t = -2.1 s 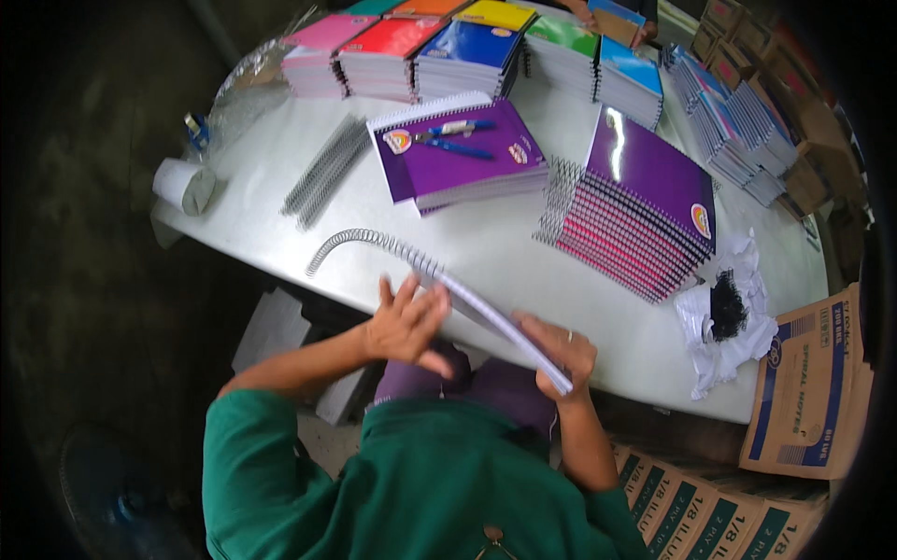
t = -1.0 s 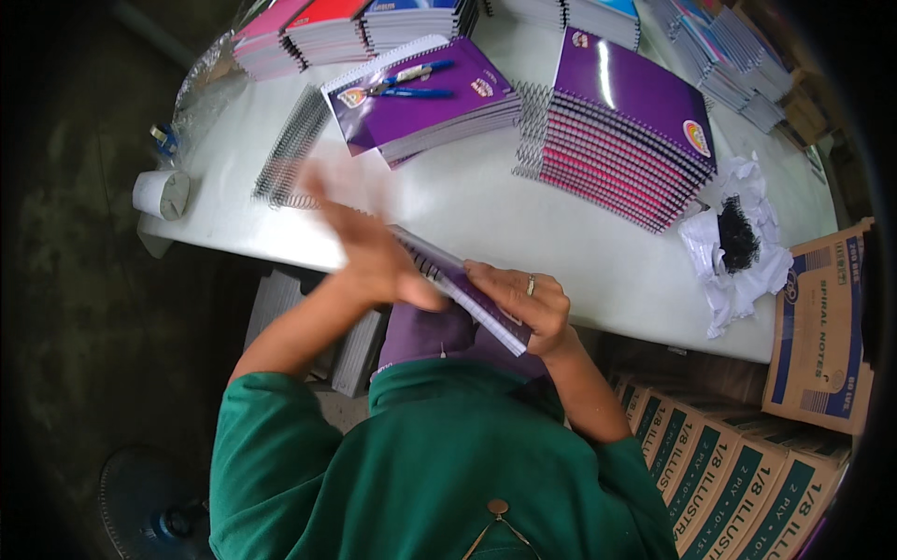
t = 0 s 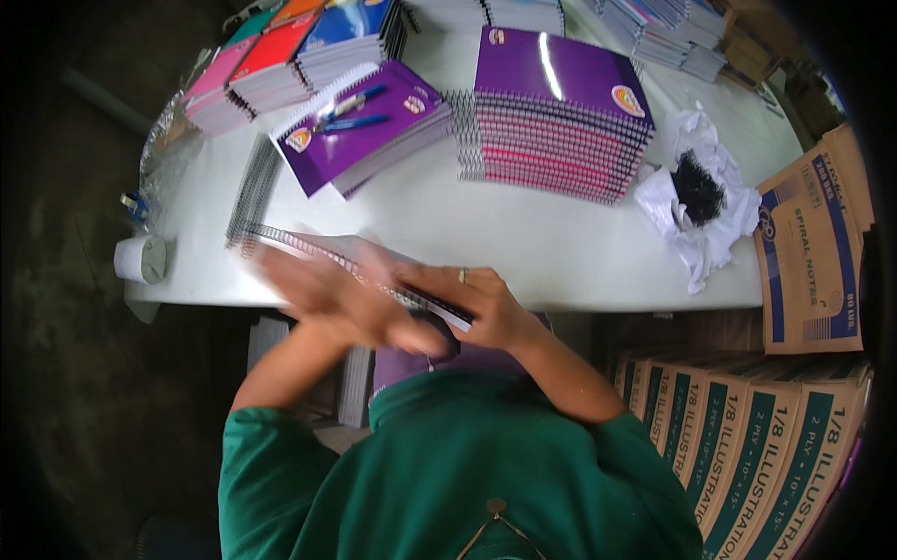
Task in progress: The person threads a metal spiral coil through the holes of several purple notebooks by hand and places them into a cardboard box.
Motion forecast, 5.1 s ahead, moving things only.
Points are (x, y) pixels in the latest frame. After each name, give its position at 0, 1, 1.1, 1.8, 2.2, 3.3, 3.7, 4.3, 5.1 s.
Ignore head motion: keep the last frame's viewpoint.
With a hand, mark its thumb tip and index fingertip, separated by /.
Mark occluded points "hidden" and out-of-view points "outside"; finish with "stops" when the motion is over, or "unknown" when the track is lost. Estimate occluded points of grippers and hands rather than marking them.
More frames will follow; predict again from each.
purple notebook: (399, 284) (484, 305) (484, 301) (559, 173) (565, 74) stops
purple notebook: (357, 126) (357, 126) (357, 126) (357, 126) (357, 126) (312, 65) (439, 224) (444, 229) (453, 226)
metal spiral coil: (336, 259) (538, 248) (537, 248) (613, 114) (583, 39) (559, 35) stops
left hand: (465, 360)/(430, 307) (433, 238)/(442, 223) (436, 237)/(446, 221) (474, 145)/(463, 113) (475, 62)/(463, 62) (262, 128)/(265, 120) (372, 242)/(349, 204) (391, 254)/(385, 220) (291, 184)/(280, 184)
right hand: (432, 311)/(410, 272) (463, 235)/(467, 230) (466, 235)/(470, 229) (640, 137)/(683, 111) (654, 106)/(643, 91) (522, 213)/(518, 178) (492, 228)/(491, 207) (487, 233)/(500, 213) (505, 234)/(494, 210)

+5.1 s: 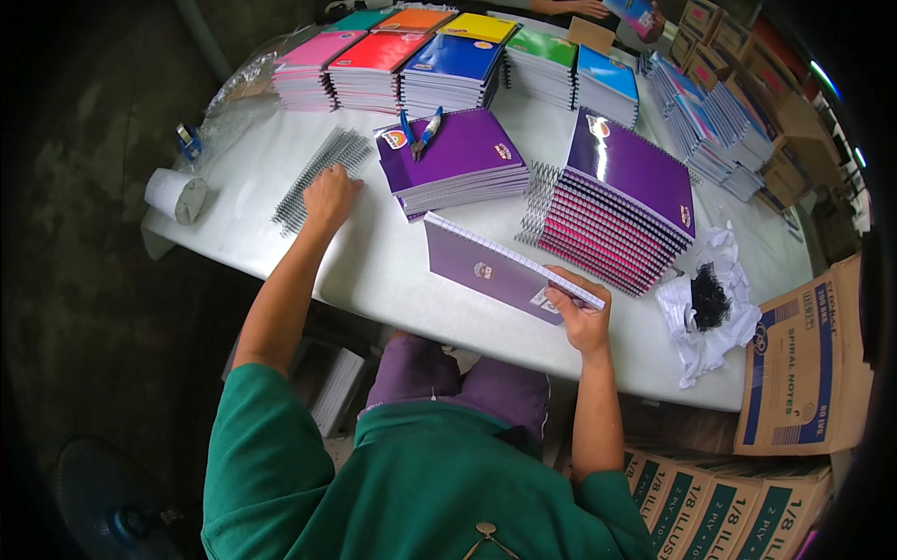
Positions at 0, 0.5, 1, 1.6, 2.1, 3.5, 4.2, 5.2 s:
purple notebook: (505, 273) (511, 262) (508, 265) (502, 277) (494, 291) (461, 316) (479, 313) (477, 288)
metal spiral coil: (315, 189) (375, 232) (378, 237) (387, 225) (383, 226) (401, 250) (438, 272) (489, 248)
left hand: (352, 182)/(341, 178) (420, 209)/(415, 231) (423, 180)/(420, 220) (426, 231)/(442, 203) (457, 259)/(452, 181) (443, 361)/(398, 282) (490, 259)/(492, 193) (469, 298)/(421, 143)
right hand: (547, 293)/(544, 270) (553, 282)/(556, 259) (549, 289)/(546, 268) (540, 303)/(536, 276) (533, 315)/(525, 292) (486, 343)/(484, 316) (485, 334)/(481, 310) (493, 321)/(496, 286)

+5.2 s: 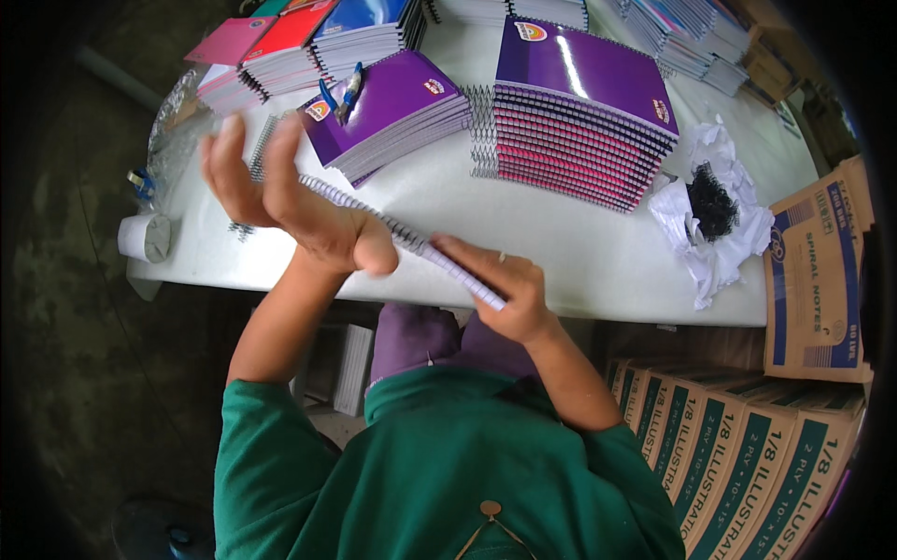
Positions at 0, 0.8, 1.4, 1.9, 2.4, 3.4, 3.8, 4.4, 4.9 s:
purple notebook: (413, 249) (402, 238) (525, 276) (476, 302) (492, 316) (583, 67) stops
purple notebook: (378, 105) (378, 105) (378, 105) (378, 105) (378, 105) (378, 105) (368, 114) (423, 188) (436, 215)
metal spiral coil: (367, 213) (381, 224) (536, 247) (521, 277) (548, 295) (593, 34) (586, 31) stops
left hand: (384, 271)/(270, 123) (459, 381)/(460, 320) (405, 350)/(418, 290) (452, 267)/(447, 257) (456, 282)/(460, 267) (488, 65)/(482, 77) (405, 139)/(399, 105) (344, 214)/(310, 174) (281, 167)/(270, 163)
right hand: (455, 276)/(443, 239) (440, 276)/(431, 236) (408, 385)/(390, 287) (469, 278)/(481, 261) (481, 293)/(492, 279) (652, 125)/(662, 108) (641, 204)/(662, 181) (527, 197)/(517, 166) (489, 236)/(480, 214)

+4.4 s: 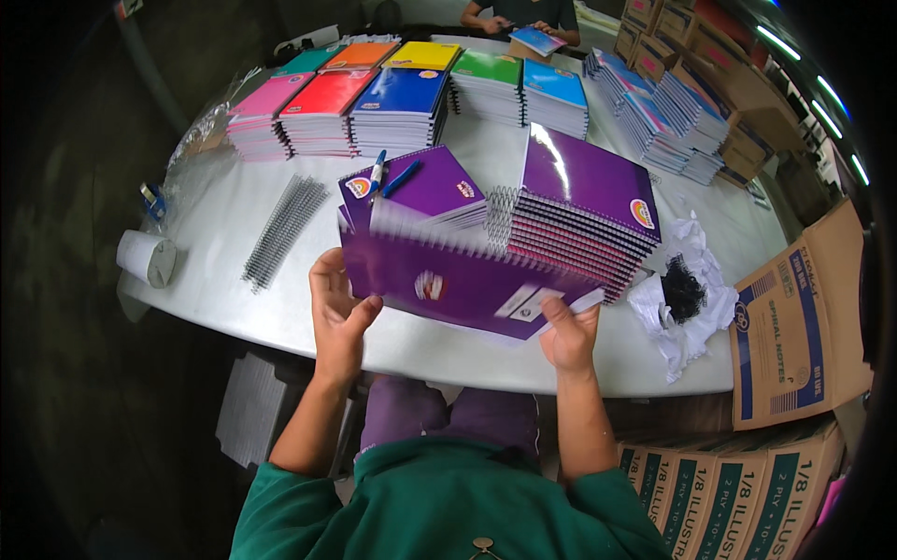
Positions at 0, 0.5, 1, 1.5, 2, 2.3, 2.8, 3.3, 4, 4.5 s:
purple notebook: (462, 280) (454, 301) (471, 294) (470, 292) (468, 297) (469, 301) (464, 314) (441, 341) (452, 348) (447, 360)
metal spiral coil: hidden (277, 233) (298, 227) (323, 288) (329, 292) (324, 270) (335, 280) (328, 284) (353, 291) (380, 313)
left hand: (380, 290)/(349, 246) (298, 227)/(288, 220) (300, 224)/(306, 209) (369, 246)/(363, 277) (370, 243)/(365, 281) (378, 257)/(371, 250) (368, 299)/(384, 254) (402, 335)/(346, 261) (426, 421)/(424, 348) (410, 378)/(415, 298)
right hand: (539, 293)/(532, 267) (494, 322)/(488, 302) (513, 308)/(510, 285) (515, 306)/(512, 284) (515, 311)/(508, 291) (513, 316)/(508, 294) (507, 329)/(492, 308) (476, 358)/(471, 336) (474, 366)/(468, 344) (459, 371)/(452, 345)

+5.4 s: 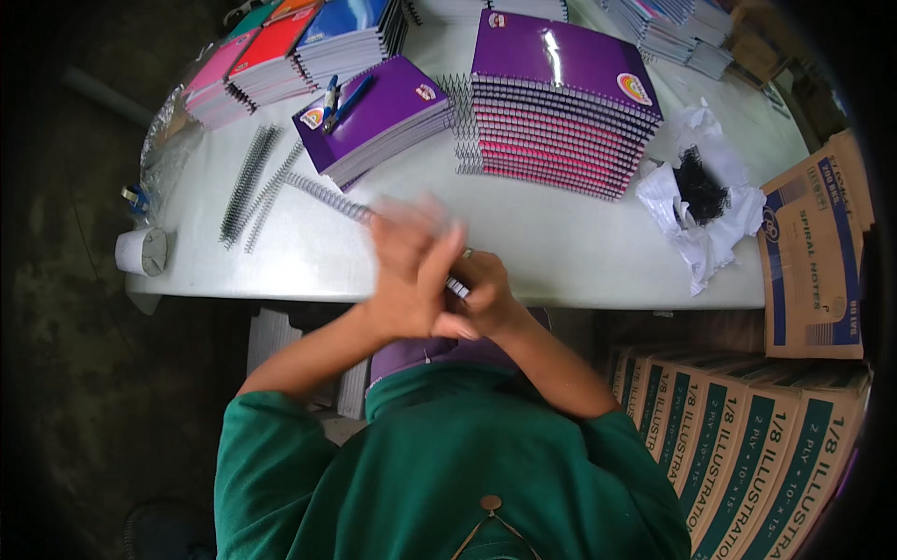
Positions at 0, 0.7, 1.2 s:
purple notebook: (451, 283) (442, 287) (480, 238)
metal spiral coil: (371, 220) (491, 234) (580, 202)
left hand: (473, 334)/(432, 233) (409, 230)/(414, 214) (413, 265)/(401, 177)
right hand: (432, 282)/(420, 237) (431, 240)/(443, 228) (520, 203)/(546, 187)

